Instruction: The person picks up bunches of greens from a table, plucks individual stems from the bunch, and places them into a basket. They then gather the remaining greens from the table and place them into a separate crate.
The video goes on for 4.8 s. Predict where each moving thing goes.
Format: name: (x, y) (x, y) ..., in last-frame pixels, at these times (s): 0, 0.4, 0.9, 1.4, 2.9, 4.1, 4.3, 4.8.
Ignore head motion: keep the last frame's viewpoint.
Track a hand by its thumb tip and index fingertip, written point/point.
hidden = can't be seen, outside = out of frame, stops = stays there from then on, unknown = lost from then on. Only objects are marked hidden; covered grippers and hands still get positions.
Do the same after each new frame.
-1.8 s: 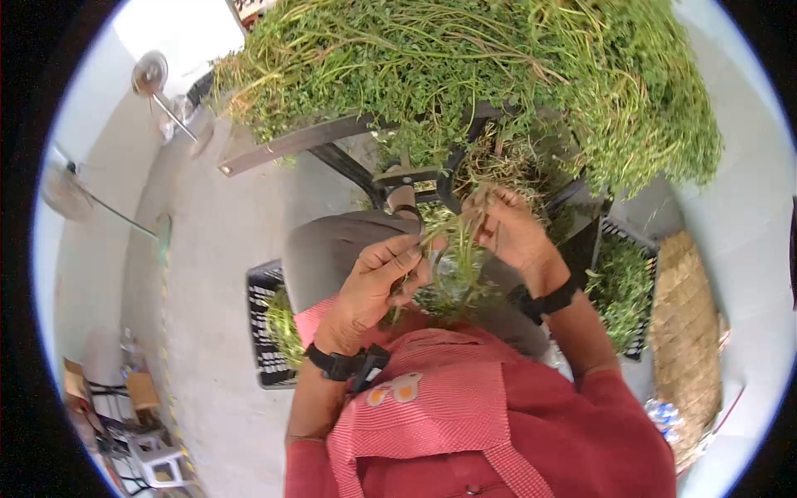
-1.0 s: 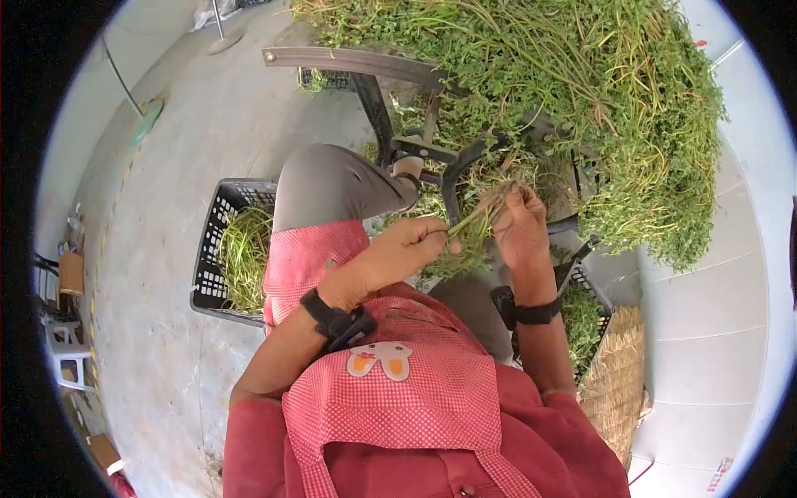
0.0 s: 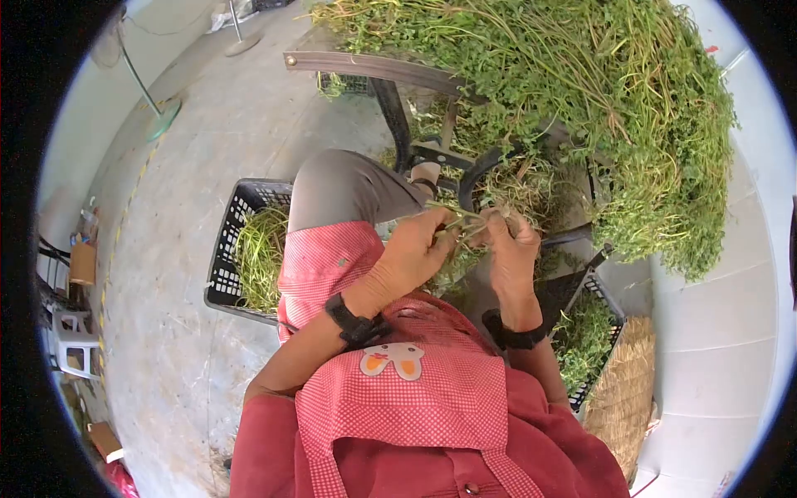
bunch of leafy green stems: (461, 234) (452, 249) (452, 254) (449, 253) (423, 237) (422, 246) (418, 249) (393, 243)
left hand: (450, 236)/(454, 221) (433, 229)/(431, 230) (451, 227)/(450, 230) (451, 235)/(445, 243) (432, 227)/(439, 228) (418, 199)/(428, 205) (388, 180)/(401, 186) (365, 167)/(383, 175)
right hand: (494, 213)/(487, 209) (482, 233)/(480, 228) (515, 213)/(505, 209) (479, 237)/(482, 227) (447, 288)/(445, 276) (445, 214)/(450, 209) (485, 200)/(480, 197) (403, 248)/(404, 232)

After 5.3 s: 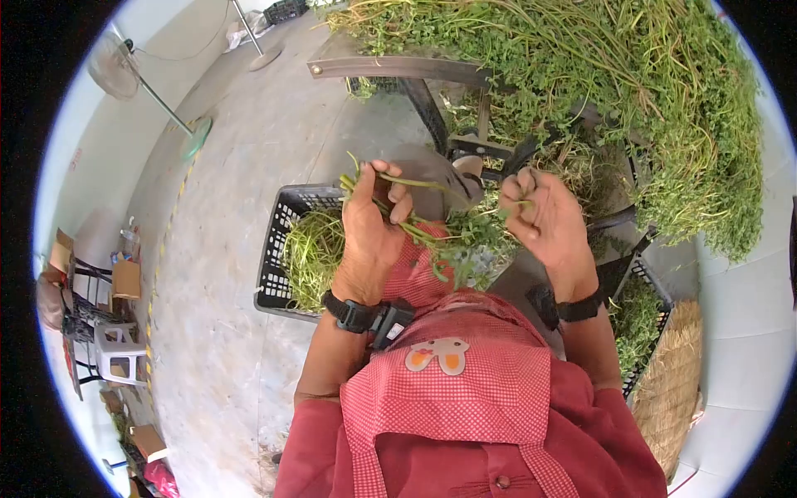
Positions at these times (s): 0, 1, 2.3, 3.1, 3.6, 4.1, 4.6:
bunch of leafy green stems: (426, 232) (425, 217) (417, 198) (422, 226) (432, 227) (430, 229) (430, 238)
left hand: (364, 164)/(381, 168) (376, 163)/(397, 184) (381, 167)/(394, 173) (409, 183)/(421, 187) (438, 201)/(441, 198) (437, 201)/(442, 201) (411, 182)/(423, 183)
right hand: (522, 178)/(518, 188) (461, 224)/(460, 218) (434, 205)/(439, 191) (489, 148)/(487, 153) (444, 193)/(445, 176) (484, 172)/(477, 175) (642, 249)/(646, 239)

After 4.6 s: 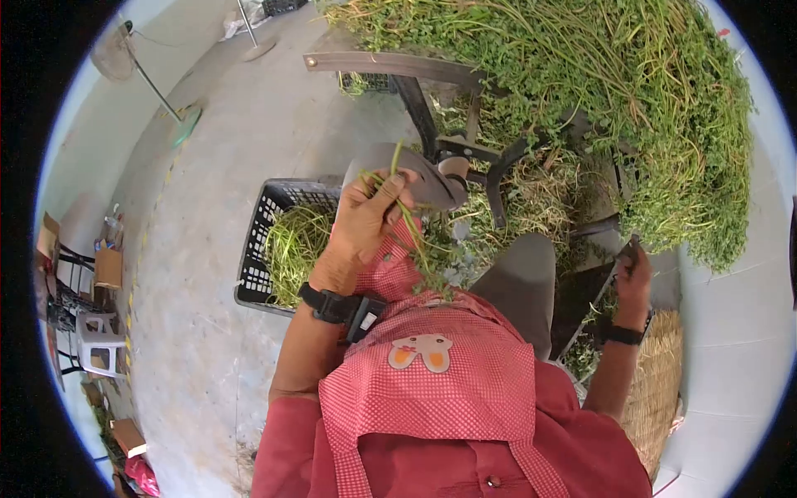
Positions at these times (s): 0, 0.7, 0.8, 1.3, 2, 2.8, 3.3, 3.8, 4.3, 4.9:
bunch of leafy green stems: (416, 234) (408, 214) (410, 214) (393, 208) (387, 209) (391, 217) (396, 211) (392, 215) (385, 214) (385, 211)
left hand: (400, 177)/(412, 179) (394, 165)/(406, 165) (395, 166)/(407, 163) (356, 159)/(372, 158) (342, 160)/(358, 163) (353, 161)/(368, 165) (350, 161)/(364, 164) stops
right hand: (625, 255)/(629, 246) (413, 228)/(420, 205) (412, 230)/(417, 219) (380, 216)/(381, 206) (395, 215)/(400, 189) (456, 150)/(452, 155) (408, 199)/(412, 183) (434, 197)/(428, 183) (477, 165)/(467, 174) (410, 204)/(417, 195)

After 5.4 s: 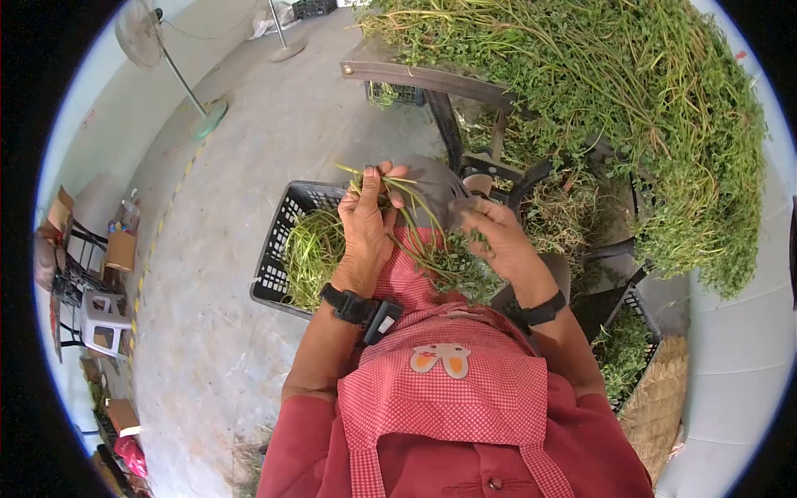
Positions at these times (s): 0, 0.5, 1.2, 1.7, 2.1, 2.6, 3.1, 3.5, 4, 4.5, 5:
bunch of leafy green stems: (421, 229) (421, 222) (422, 228) (421, 232) (419, 243) (408, 233) (436, 230) (473, 219) (469, 226) (446, 227) (437, 217)
bare green stem pieces: hidden hidden hidden hidden hidden hidden (295, 170) (269, 185) (289, 201) hidden hidden
left hand: (373, 169)/(389, 169) (377, 171)/(395, 173) (367, 170)/(384, 171) (367, 172)/(383, 175) (359, 175)/(376, 181) (351, 170)/(368, 176) (271, 163)/(290, 158) (257, 177)/(275, 172) (264, 177)/(262, 182) (443, 199)/(453, 205) (403, 189)/(416, 188)
right hand: (468, 210)/(460, 213) (445, 219)/(459, 219) (463, 222)/(453, 226) (463, 221)/(469, 230) (530, 195)/(520, 205) (419, 263)/(436, 245) (445, 268)/(448, 253) (470, 243)/(467, 238) (468, 244)/(467, 240) (456, 246)/(457, 237) (506, 218)/(502, 212)

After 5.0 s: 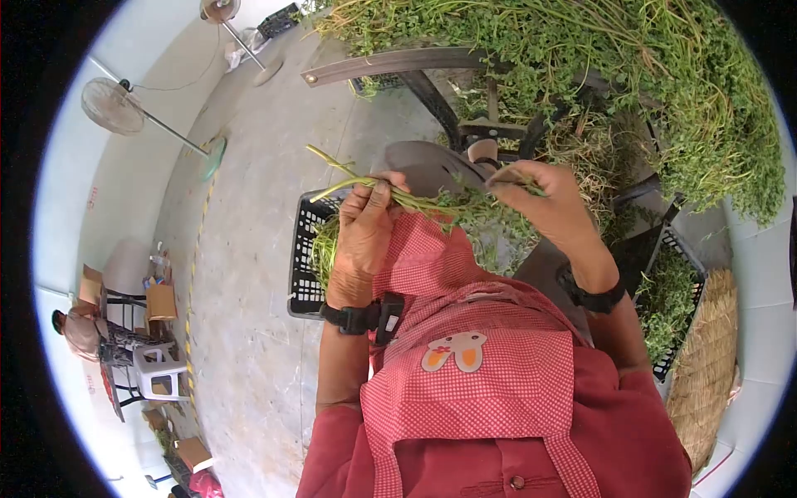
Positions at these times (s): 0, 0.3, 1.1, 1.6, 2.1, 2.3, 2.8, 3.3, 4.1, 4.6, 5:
bunch of leafy green stems: (423, 204) (426, 214) (425, 201) (421, 197) (415, 190) (418, 191) (428, 218) (435, 221) (458, 212) (456, 206) (446, 213)
left hand: (381, 185)/(394, 180) (390, 190)/(400, 180) (397, 183)/(407, 175) (406, 187)/(417, 181) (399, 181)/(412, 174) (404, 181)/(415, 174) (394, 184)/(412, 187) (430, 199)/(449, 212) (406, 173)/(417, 169) (408, 171)/(418, 162) (408, 178)/(422, 172)
right hand: (495, 188)/(492, 182) (445, 218)/(445, 206) (480, 202)/(471, 202) (453, 200)/(452, 207) (434, 226)/(441, 218) (425, 226)/(434, 216) (533, 195)/(526, 190) (420, 163)/(415, 172) (683, 285)/(694, 283) (588, 204)/(581, 194) (476, 226)/(468, 216)

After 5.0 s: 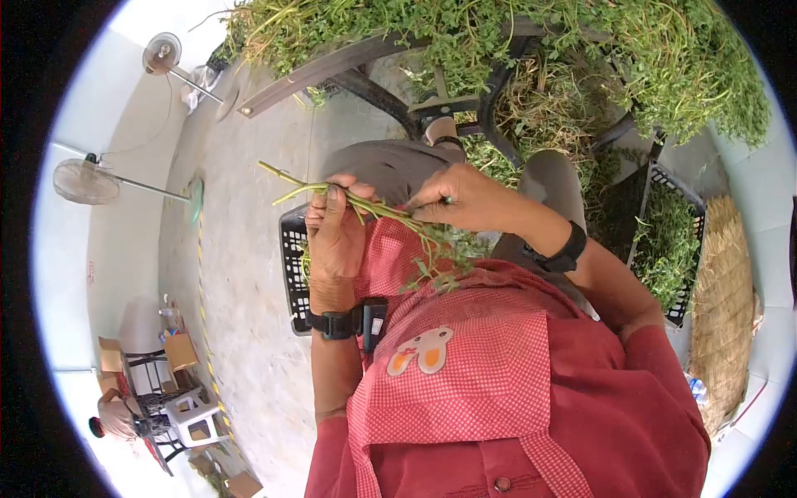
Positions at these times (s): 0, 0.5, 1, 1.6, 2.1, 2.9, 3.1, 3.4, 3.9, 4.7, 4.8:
bunch of leafy green stems: (386, 214) (394, 212) (381, 207) (401, 207) (410, 210) (408, 210) (408, 209) (398, 206) (378, 198) (312, 208) (319, 203)
left hand: (335, 191)/(349, 180) (353, 188)/(372, 183) (344, 186)/(363, 179) (408, 208)/(416, 203) (356, 186)/(378, 180) (373, 192)/(391, 186) (364, 192)/(382, 183) (364, 192)/(386, 184) (347, 193)/(372, 185) (280, 197)/(308, 187) (290, 191)/(321, 182)
right hand: (422, 218)/(414, 209) (451, 162)/(442, 165) (425, 228)/(425, 219) (414, 196)/(424, 200) (479, 187)/(455, 189) (450, 204)/(442, 211) (467, 207)/(452, 222) (455, 224)/(448, 235) (455, 184)/(456, 190) (686, 183)/(686, 181) (668, 175)/(666, 167)

